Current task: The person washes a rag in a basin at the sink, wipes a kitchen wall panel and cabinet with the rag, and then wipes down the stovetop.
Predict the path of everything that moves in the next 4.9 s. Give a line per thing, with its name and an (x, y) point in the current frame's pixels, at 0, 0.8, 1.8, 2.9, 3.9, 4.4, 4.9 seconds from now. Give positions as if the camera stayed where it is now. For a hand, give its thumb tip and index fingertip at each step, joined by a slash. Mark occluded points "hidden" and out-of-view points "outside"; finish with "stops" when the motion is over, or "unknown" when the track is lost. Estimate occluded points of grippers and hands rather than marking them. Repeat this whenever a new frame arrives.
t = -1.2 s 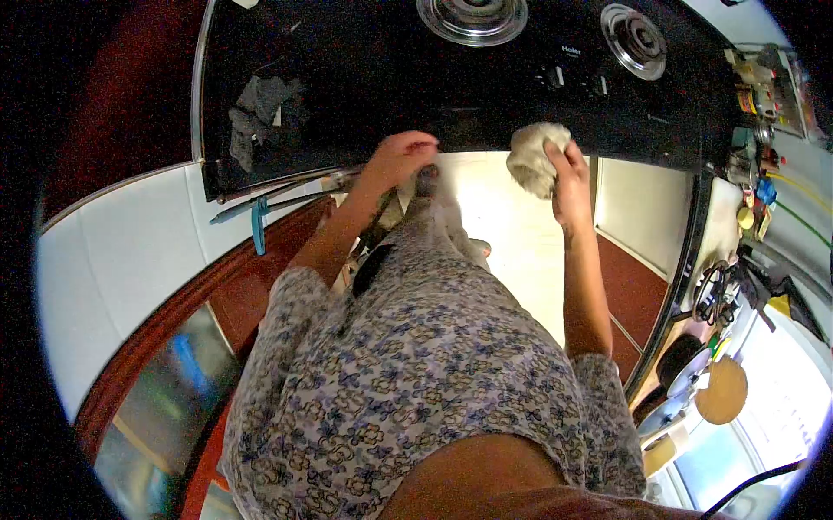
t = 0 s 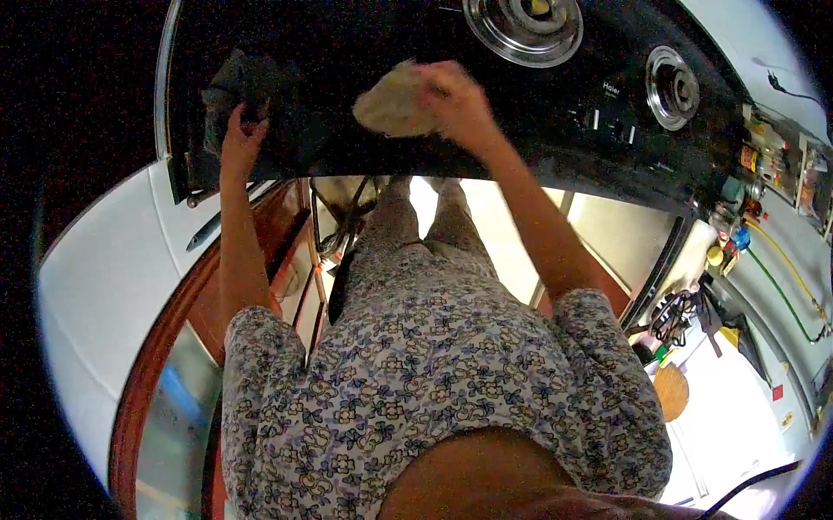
beige cleaning rag: (396, 103) outside (357, 15) (349, 36) (283, 212) (211, 183) (264, 172)
left hand: (266, 121)/(244, 104) (314, 175)/(305, 167) (286, 209)/(280, 199) (248, 153)/(238, 139) (309, 284)/(307, 275) (312, 282)/(312, 274) (138, 248)/(141, 220)
right hand: (420, 100)/(413, 75) (411, 9)/outside (369, 33)/(350, 19) (354, 64)/(343, 59) (305, 209)/(284, 217) (239, 180)/(224, 186) (271, 144)/(261, 148)

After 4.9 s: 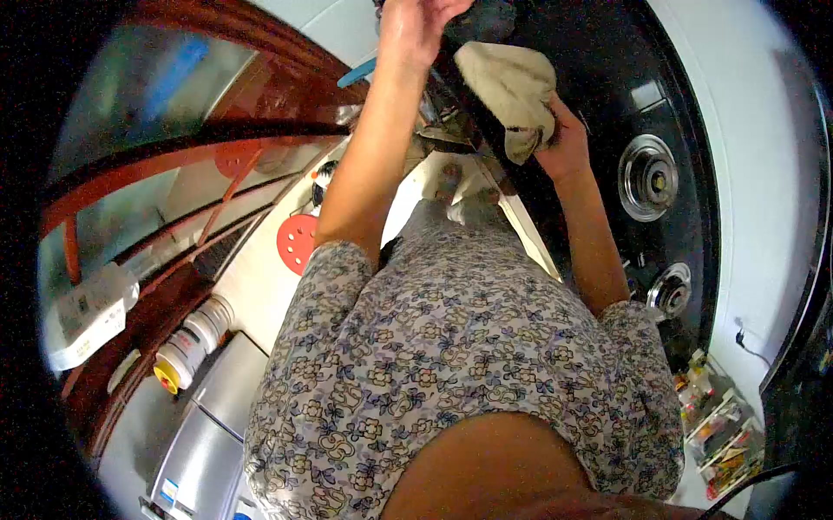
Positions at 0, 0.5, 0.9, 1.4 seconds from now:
beige cleaning rag: (512, 91) (515, 123) (589, 101) (547, 119)
left hand: outside outside/(570, 1) (593, 57)/(597, 39) (555, 153)/(562, 147)
right hand: (551, 95)/(529, 83) (513, 135)/(521, 100) (632, 106)/(612, 75) (576, 131)/(577, 124)

